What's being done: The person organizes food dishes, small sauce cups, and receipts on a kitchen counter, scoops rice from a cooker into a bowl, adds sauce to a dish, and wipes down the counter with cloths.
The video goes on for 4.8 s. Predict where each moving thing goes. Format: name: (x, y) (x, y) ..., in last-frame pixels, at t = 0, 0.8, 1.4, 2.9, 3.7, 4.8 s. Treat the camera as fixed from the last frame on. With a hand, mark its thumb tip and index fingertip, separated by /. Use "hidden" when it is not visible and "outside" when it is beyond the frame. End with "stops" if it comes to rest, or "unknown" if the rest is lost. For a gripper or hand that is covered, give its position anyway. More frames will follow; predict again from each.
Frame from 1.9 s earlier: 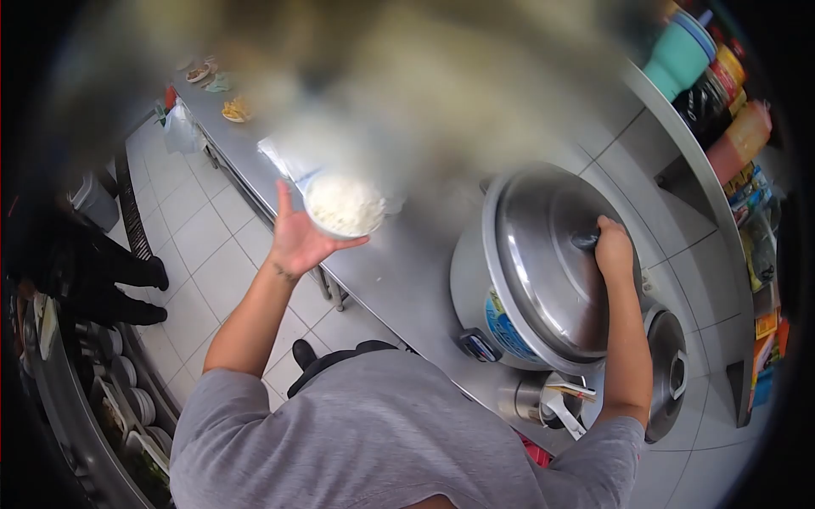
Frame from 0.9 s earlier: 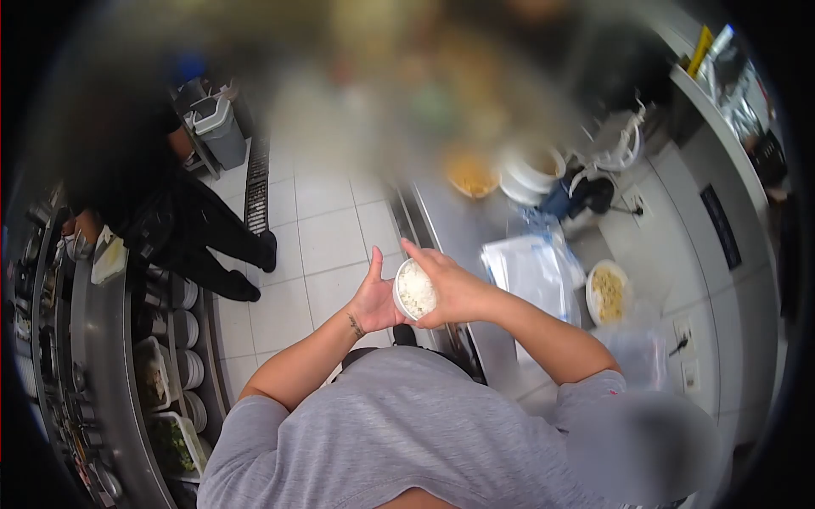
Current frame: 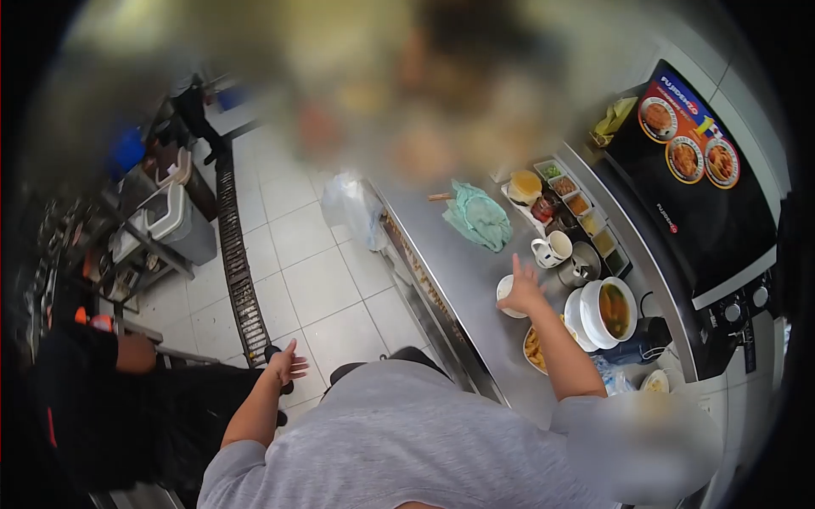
green cloth: (479, 215) (485, 211) (471, 185) (484, 215) stops
left hand: (296, 341)/(301, 356) (275, 258)/(271, 255) (281, 177)/(280, 175) (485, 89)/(487, 95) (482, 117)/(485, 116) (479, 163)/(485, 170)
right hand: (498, 304)/(515, 255) (475, 210)/(485, 199) (482, 174)/(494, 176) (576, 193)/(582, 197) (611, 241)/(614, 245) (496, 170)/(498, 172)

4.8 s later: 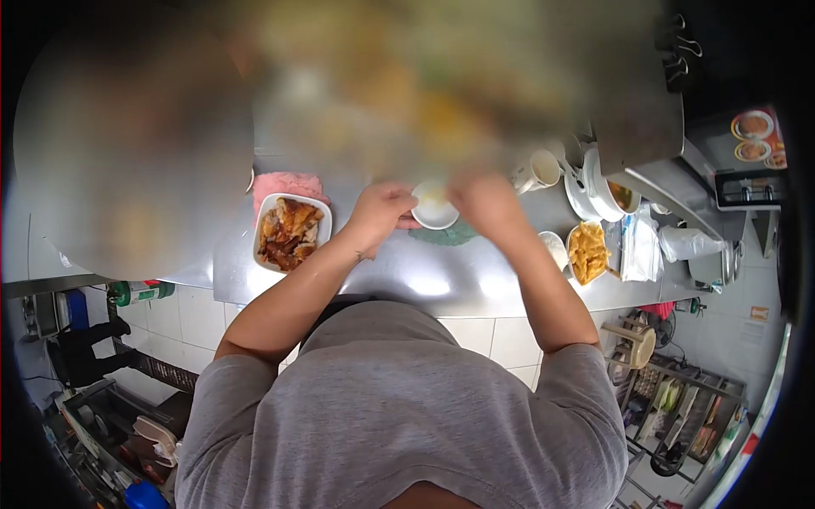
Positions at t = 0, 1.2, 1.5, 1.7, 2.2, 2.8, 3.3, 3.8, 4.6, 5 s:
small white sauce cup: (434, 205) (216, 263) (230, 265) (244, 270) (268, 264) (312, 225) (304, 211) (320, 210) (312, 206) (317, 201)
dark sauce squeeze bottle: hidden (336, 49) (316, 61) (334, 332) (423, 354) (209, 391) (177, 372) (201, 393) (194, 392) (241, 393)
left hand: (415, 198)/(421, 189) (201, 277)/(207, 260) (210, 276)/(220, 257) (221, 279)/(233, 258) (240, 268)/(255, 246) (281, 228)/(303, 204) (269, 217)/(290, 191) (282, 213)/(300, 188) stops
right hand: (457, 195)/(457, 192) (370, 67)/(381, 47) (425, 50)/(449, 21) (474, 153)/(499, 124) (454, 273)/(481, 251) (421, 233)/(410, 181) (403, 207)/(358, 158) (394, 178)/(352, 152) (395, 171)/(361, 145) (404, 172)/(370, 148)

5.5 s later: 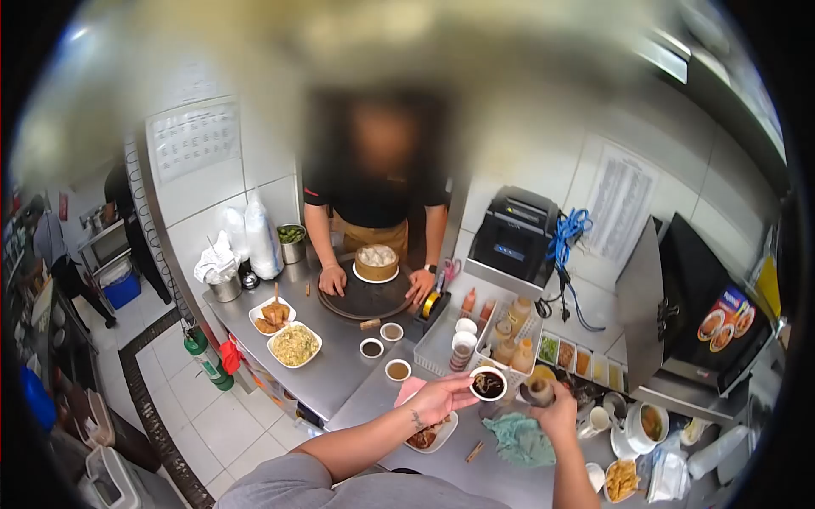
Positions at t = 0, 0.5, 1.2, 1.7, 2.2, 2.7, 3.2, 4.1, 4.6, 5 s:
small white sauce cup: (488, 383) (416, 368) (378, 367) (379, 370) (367, 372) (356, 377) (359, 377) (357, 290) stops
dark sauce squeeze bottle: (539, 388) (543, 462) stops
left hand: (469, 378)/(477, 375) (379, 360)/(388, 356) (335, 354)/(344, 350) (336, 357)/(346, 353) (331, 361)/(340, 357) (315, 369)/(324, 371) (272, 396)/(279, 396) (300, 440)/(299, 451) (295, 463)/(292, 472) (293, 463)/(290, 472)
right hand: (532, 411)/(546, 385) (534, 459)/(558, 456) (510, 455)/(531, 451) (346, 375)/(359, 320) (332, 379)/(335, 328) (330, 381)/(331, 338) (342, 379)/(345, 342) (396, 377)/(409, 357) (392, 369)/(402, 352) (390, 368)/(399, 351)

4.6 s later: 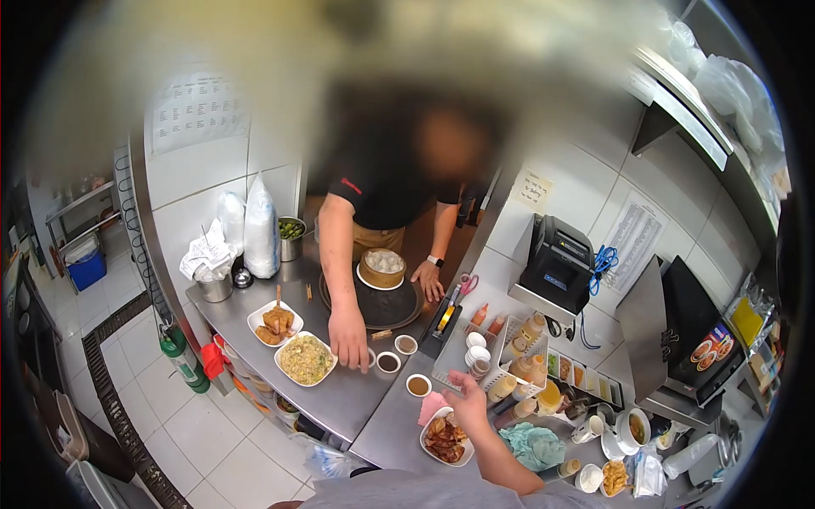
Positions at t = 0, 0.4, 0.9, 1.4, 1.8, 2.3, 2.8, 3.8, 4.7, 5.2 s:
dark sauce squeeze bottle: (564, 468) (564, 468) (564, 468) (564, 468) (564, 468) (564, 468) (576, 451) (540, 350) hidden hidden
left hand: (314, 487)/(309, 496) (311, 487)/(306, 495) (308, 492)/(303, 499) (302, 501)/(297, 507) (294, 507)/outside (323, 484)/(314, 487) (343, 502)/(334, 504) outside outside unknown
right hand: (445, 392)/(453, 374) (445, 392)/(452, 374) (443, 394)/(450, 378) (439, 393)/(444, 374) (499, 392)/(509, 374) (593, 466)/(621, 450) (574, 449)/(586, 443) (536, 353)/(545, 347) (430, 444)/(427, 435) (359, 446)/(365, 433)

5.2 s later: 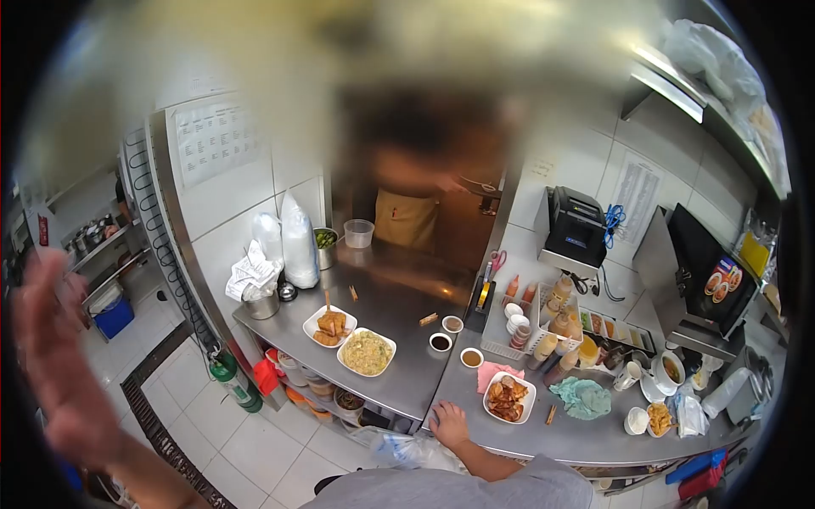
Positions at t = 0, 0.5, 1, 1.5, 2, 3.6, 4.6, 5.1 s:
white dish of fried rice: (365, 352) (365, 352) (365, 352) (365, 352) (365, 352) (365, 352) (396, 312) (411, 281)
white dish of fried rolls: (330, 327) (330, 327) (330, 327) (330, 327) (330, 327) (330, 327) (359, 269) (380, 264)

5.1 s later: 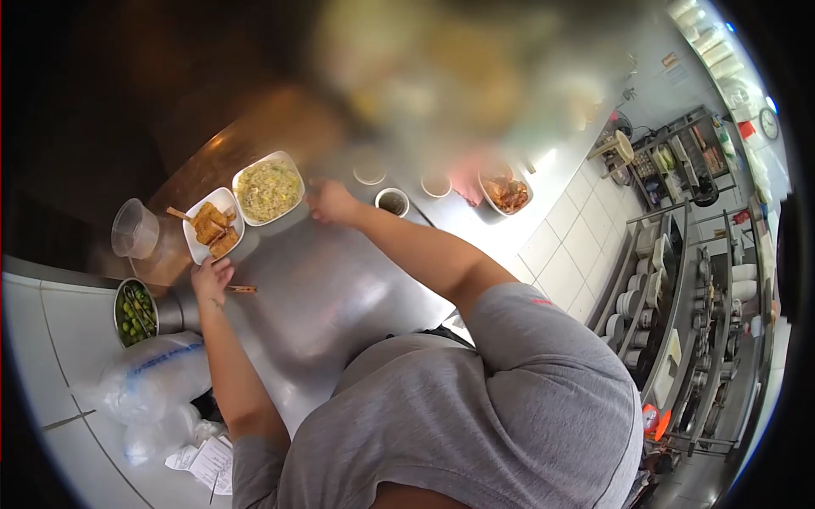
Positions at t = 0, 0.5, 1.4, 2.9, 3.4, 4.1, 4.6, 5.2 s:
brown sauce squeeze bottle: hidden hidden hidden hidden hidden (566, 159) (555, 172) (573, 169)
left hand: (209, 255)/(205, 253) (333, 272)/(318, 260) (505, 210)/(490, 202) (502, 217)/(488, 206) (496, 229)/(481, 221) (265, 281)/(247, 283) (346, 204)/(334, 205) (453, 164)/(447, 163)
right hand: (310, 200)/(311, 190) (508, 122)/(529, 113) (563, 170)/(562, 172) (531, 120)/(531, 103) (503, 115)/(512, 96) (561, 161)/(570, 142) (556, 189)/(558, 162) (559, 177)/(545, 169)

